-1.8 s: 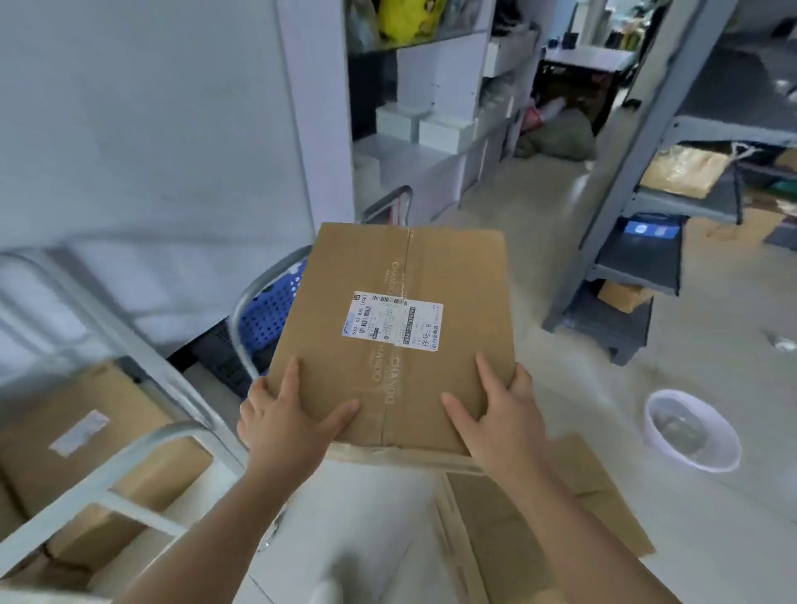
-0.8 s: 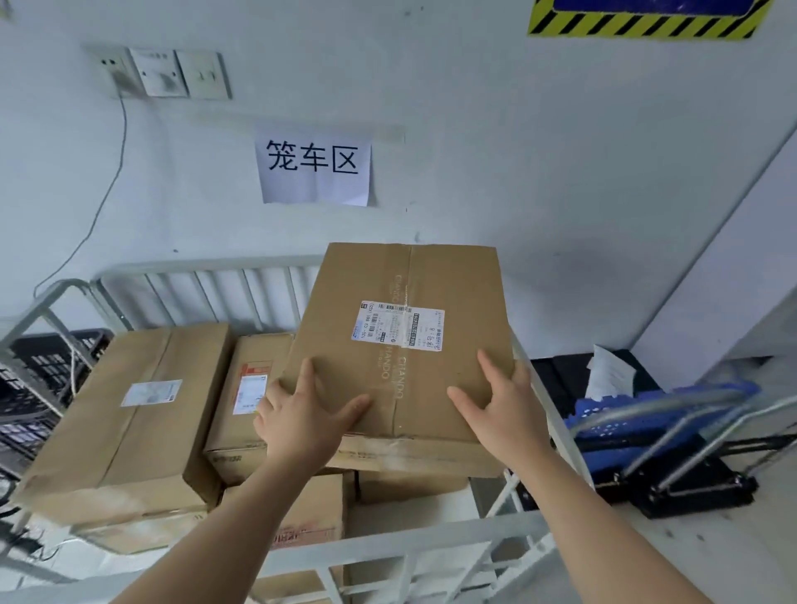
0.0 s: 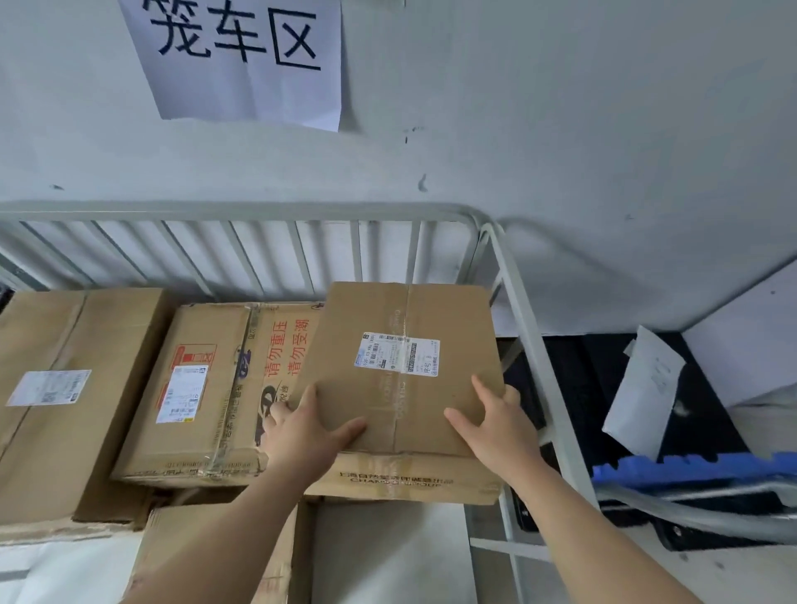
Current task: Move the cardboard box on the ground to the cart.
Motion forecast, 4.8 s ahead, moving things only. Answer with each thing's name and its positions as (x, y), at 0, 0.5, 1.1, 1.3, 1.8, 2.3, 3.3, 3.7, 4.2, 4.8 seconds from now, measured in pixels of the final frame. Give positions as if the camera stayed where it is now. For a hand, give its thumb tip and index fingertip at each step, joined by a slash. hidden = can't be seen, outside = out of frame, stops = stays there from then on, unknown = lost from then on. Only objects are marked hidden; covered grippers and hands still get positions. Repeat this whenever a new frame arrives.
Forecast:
left hand: (363, 414)/(310, 381) (375, 391)/(337, 372) (373, 403)/(341, 376) (375, 403)/(342, 375) (372, 374)/(363, 365) (433, 468)/(428, 427) unknown
right hand: (447, 407)/(475, 370) (431, 383)/(451, 362) (421, 387)/(437, 361) (420, 387)/(437, 362) (425, 377)/(432, 366) (516, 495)/(536, 475) unknown

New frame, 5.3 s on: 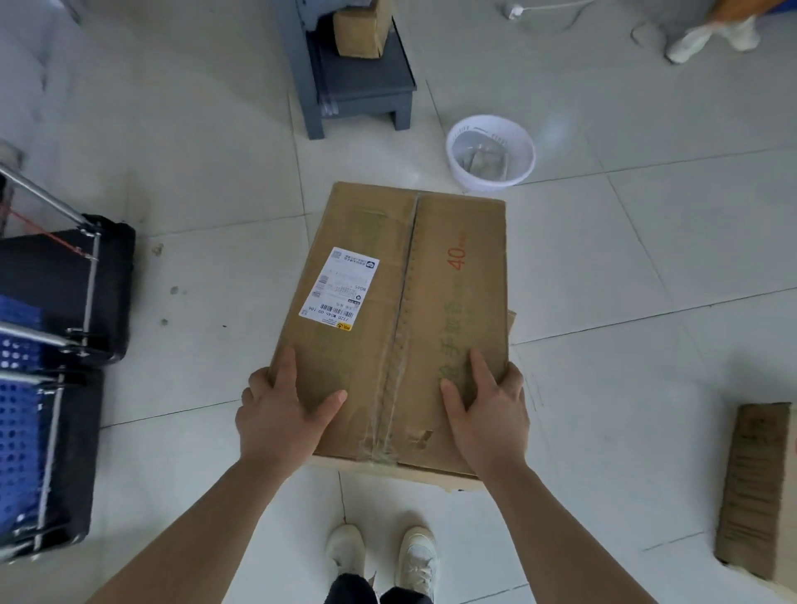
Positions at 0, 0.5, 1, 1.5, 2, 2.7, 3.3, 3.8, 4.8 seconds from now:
cardboard box with red 40 and green print: (398, 324) (114, 219) hidden hidden hidden hidden hidden hidden hidden
left hand: (340, 388)/(282, 344) outside unknown
right hand: (445, 379)/(476, 345) (281, 322)/(347, 170) unknown

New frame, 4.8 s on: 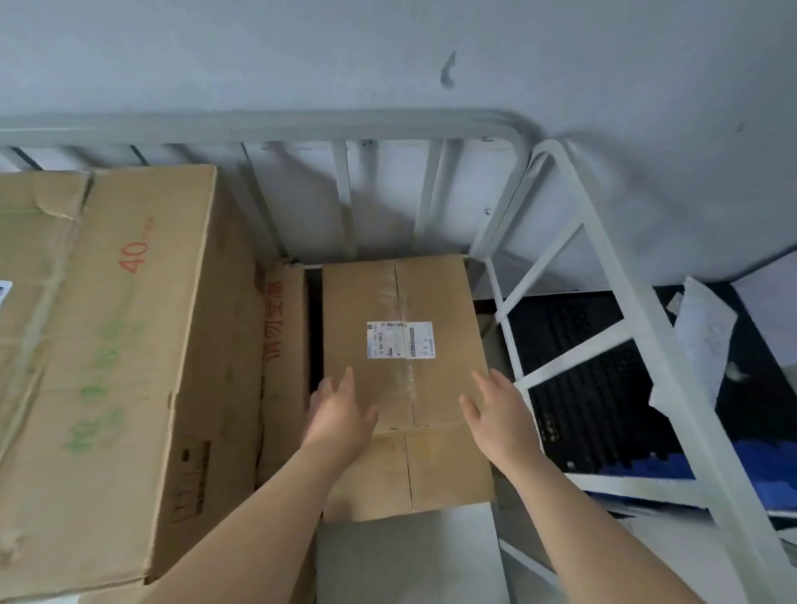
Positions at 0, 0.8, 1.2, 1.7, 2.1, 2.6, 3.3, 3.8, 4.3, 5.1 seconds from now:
Chando cardboard box with central white label: (401, 341) (407, 364) (413, 386) (307, 365) outside outside outside outside outside outside
cardboard box with red 40 and green print: (87, 361) (87, 361) (87, 361) (87, 361) (87, 361) (87, 361) (87, 361) (87, 361) (87, 361) (126, 350)
left hand: (374, 402)/(344, 363) (380, 411)/(325, 376) (364, 458)/(289, 406) unknown
right hand: (464, 391)/(477, 365) (453, 404)/(479, 376) (488, 463)/(530, 413) unknown

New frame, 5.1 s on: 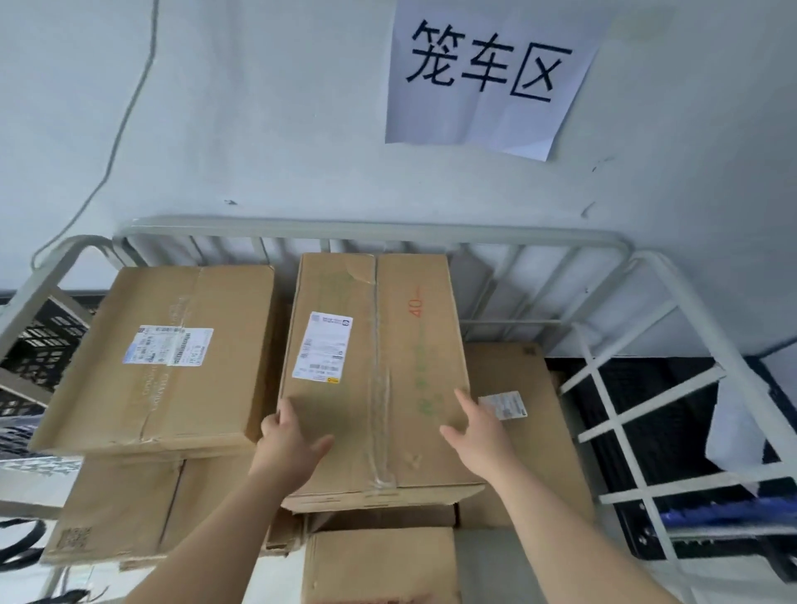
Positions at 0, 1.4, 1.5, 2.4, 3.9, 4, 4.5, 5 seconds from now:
cardboard box with red 40 and green print: (377, 367) (550, 388) (543, 386) (569, 402) stops
left hand: (334, 434)/(284, 397) (541, 433)/(502, 398) (534, 438)/(498, 401) (565, 410)/(546, 395) unknown
right hand: (442, 422)/(458, 385) (608, 416)/(616, 397) (600, 418)/(611, 398) (633, 418)/(635, 399) unknown

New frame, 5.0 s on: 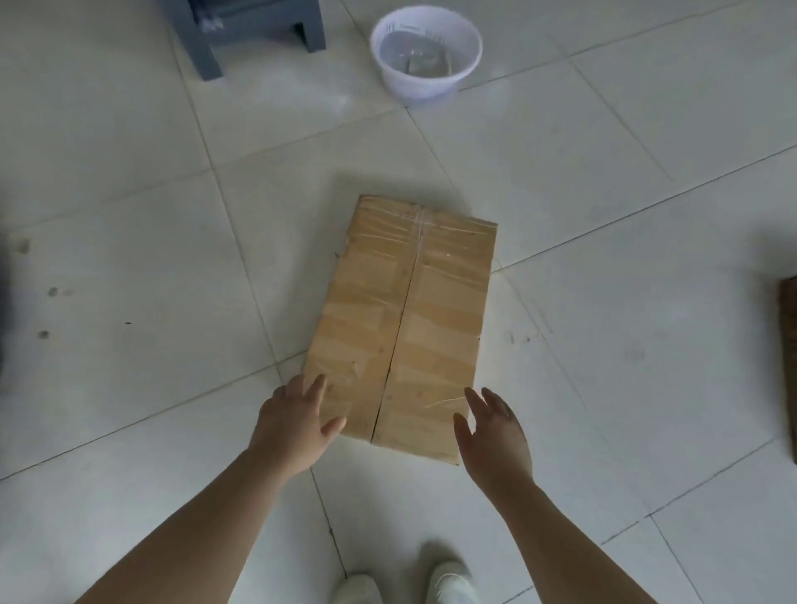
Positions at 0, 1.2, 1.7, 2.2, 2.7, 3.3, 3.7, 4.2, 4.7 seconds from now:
long cardboard box covered in tape: (401, 324) (364, 301) hidden hidden hidden hidden hidden hidden hidden
left hand: (345, 411)/(322, 367) (287, 434)/(210, 356) unknown
right hand: (459, 411)/(469, 383) (462, 393)/(494, 340) unknown

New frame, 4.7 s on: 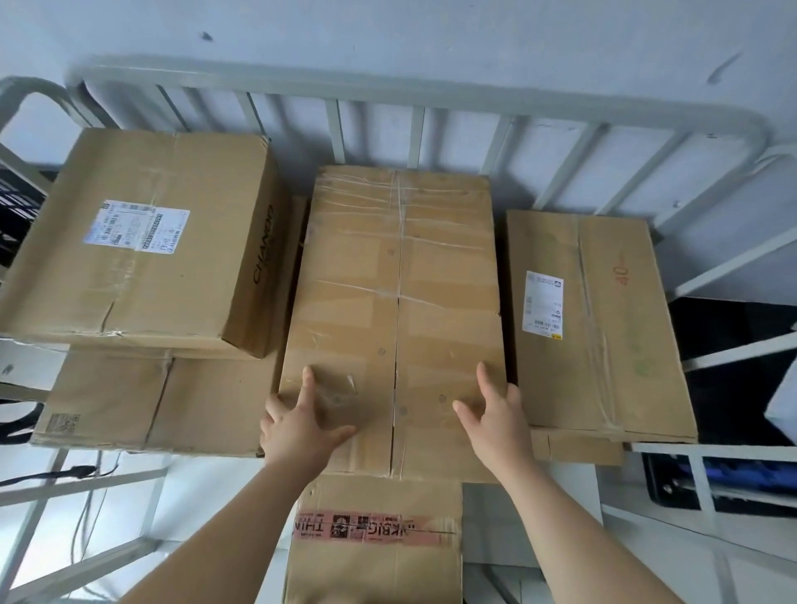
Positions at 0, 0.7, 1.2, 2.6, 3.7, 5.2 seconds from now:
left hand: (355, 421)/(302, 363) (325, 403)/(307, 375) outside unknown
right hand: (457, 399)/(482, 360) (446, 403)/(461, 354) outside unknown

